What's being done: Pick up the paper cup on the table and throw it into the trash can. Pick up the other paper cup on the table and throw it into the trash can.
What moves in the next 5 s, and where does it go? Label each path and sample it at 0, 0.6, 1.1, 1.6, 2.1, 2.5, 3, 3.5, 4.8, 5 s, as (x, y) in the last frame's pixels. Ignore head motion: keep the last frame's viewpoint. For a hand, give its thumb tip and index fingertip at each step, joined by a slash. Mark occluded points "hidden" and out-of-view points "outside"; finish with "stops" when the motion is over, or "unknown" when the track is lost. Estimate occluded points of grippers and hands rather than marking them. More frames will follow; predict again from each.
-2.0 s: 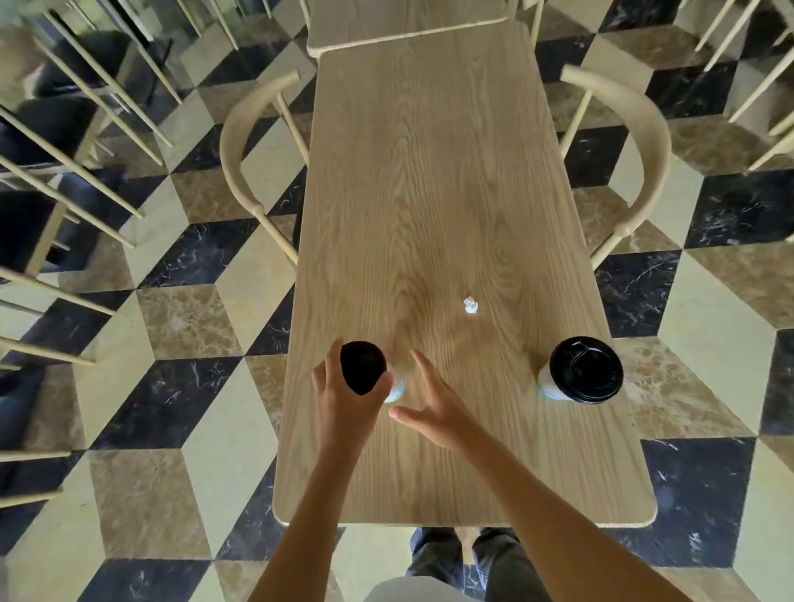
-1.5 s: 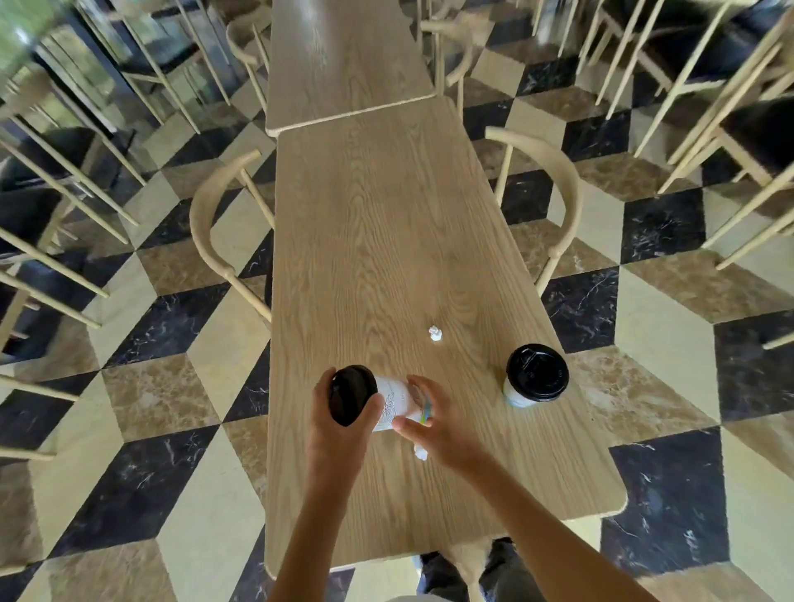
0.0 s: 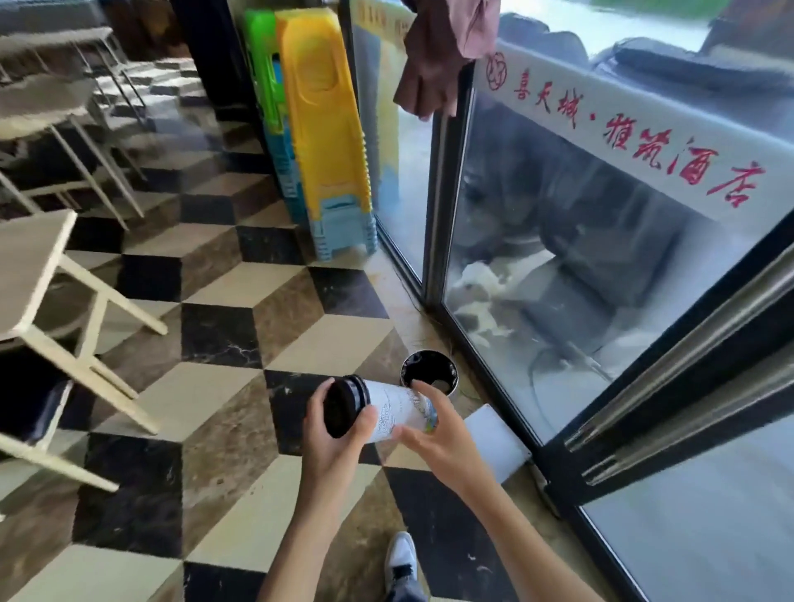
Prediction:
white paper cup with black lid: (378, 410) (421, 303) (417, 318) (414, 348) (423, 345) stops
left hand: (372, 410)/(339, 377) (418, 307)/(397, 299) (418, 330)/(405, 321) (417, 355)/(404, 349) (423, 360)/(404, 354) (419, 351)/(401, 346) (385, 268)/(361, 269) (235, 253)/(182, 253) unknown
right hand: (391, 427)/(408, 385) (425, 330)/(436, 309) (421, 335)/(429, 331) (419, 366)/(425, 363) (429, 372)/(430, 367) (437, 362)/(437, 355) (405, 266)/(406, 259) (263, 238)/(250, 214) unknown

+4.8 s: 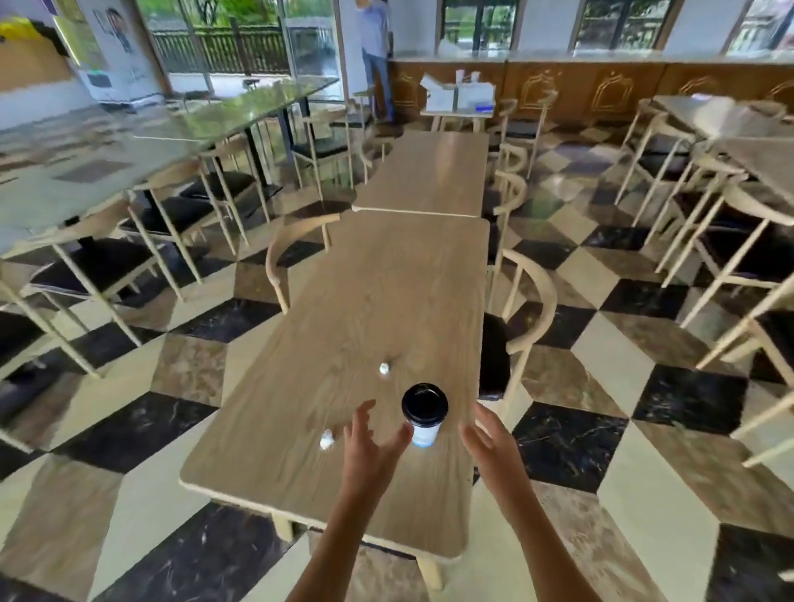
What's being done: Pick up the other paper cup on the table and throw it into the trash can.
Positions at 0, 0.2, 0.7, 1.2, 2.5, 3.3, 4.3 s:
white paper cup with black lid: (424, 413) (424, 413) (427, 403) (524, 456) hidden hidden hidden
left hand: (411, 426)/(379, 401) (428, 411)/(403, 385) (438, 421)/(426, 381) (533, 469)/(524, 422) unknown
right hand: (459, 424)/(470, 402) (452, 415)/(460, 404) (452, 429)/(463, 424) (538, 480)/(549, 482) unknown

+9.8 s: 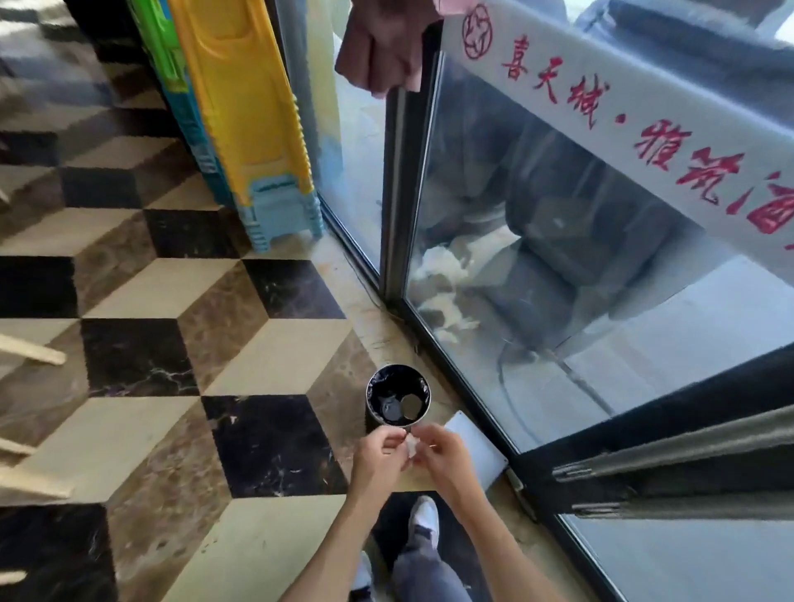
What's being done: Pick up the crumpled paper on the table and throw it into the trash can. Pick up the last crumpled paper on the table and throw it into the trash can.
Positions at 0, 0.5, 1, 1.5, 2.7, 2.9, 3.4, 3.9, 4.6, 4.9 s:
crumpled white paper ball: (411, 443) (423, 389) (408, 390) (412, 400) hidden hidden hidden hidden hidden hidden
left hand: (408, 445)/(410, 438) (423, 390)/(424, 385) (408, 388)/(411, 381) (406, 401)/(410, 400) (268, 143)/(255, 124) (198, 114)/(167, 87) outside unknown
right hand: (421, 451)/(407, 439) (429, 388)/(419, 377) (413, 391)/(406, 384) (416, 401)/(414, 395) (294, 143)/(300, 126) (234, 97)/(244, 82) outside unknown

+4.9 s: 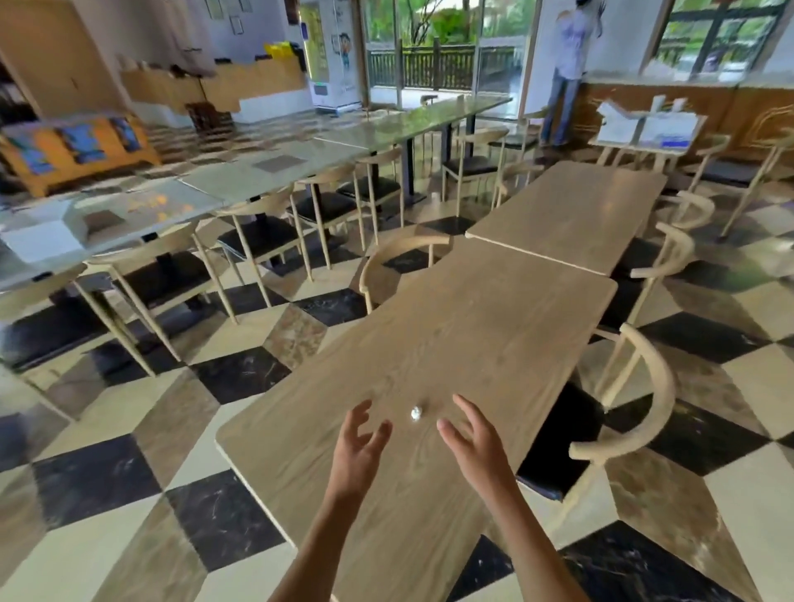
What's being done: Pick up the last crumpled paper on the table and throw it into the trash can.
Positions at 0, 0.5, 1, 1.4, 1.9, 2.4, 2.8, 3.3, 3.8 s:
crumpled white paper ball: (416, 413) (416, 413) (417, 416) (454, 430) outside hidden hidden hidden hidden
left hand: (391, 421)/(374, 399) (404, 403)/(400, 394) (408, 413)/(416, 411) (445, 426)/(455, 422) outside unknown
right hand: (440, 420)/(453, 393) (415, 387)/(432, 391) (418, 413)/(416, 409) (455, 426)/(451, 415) outside unknown

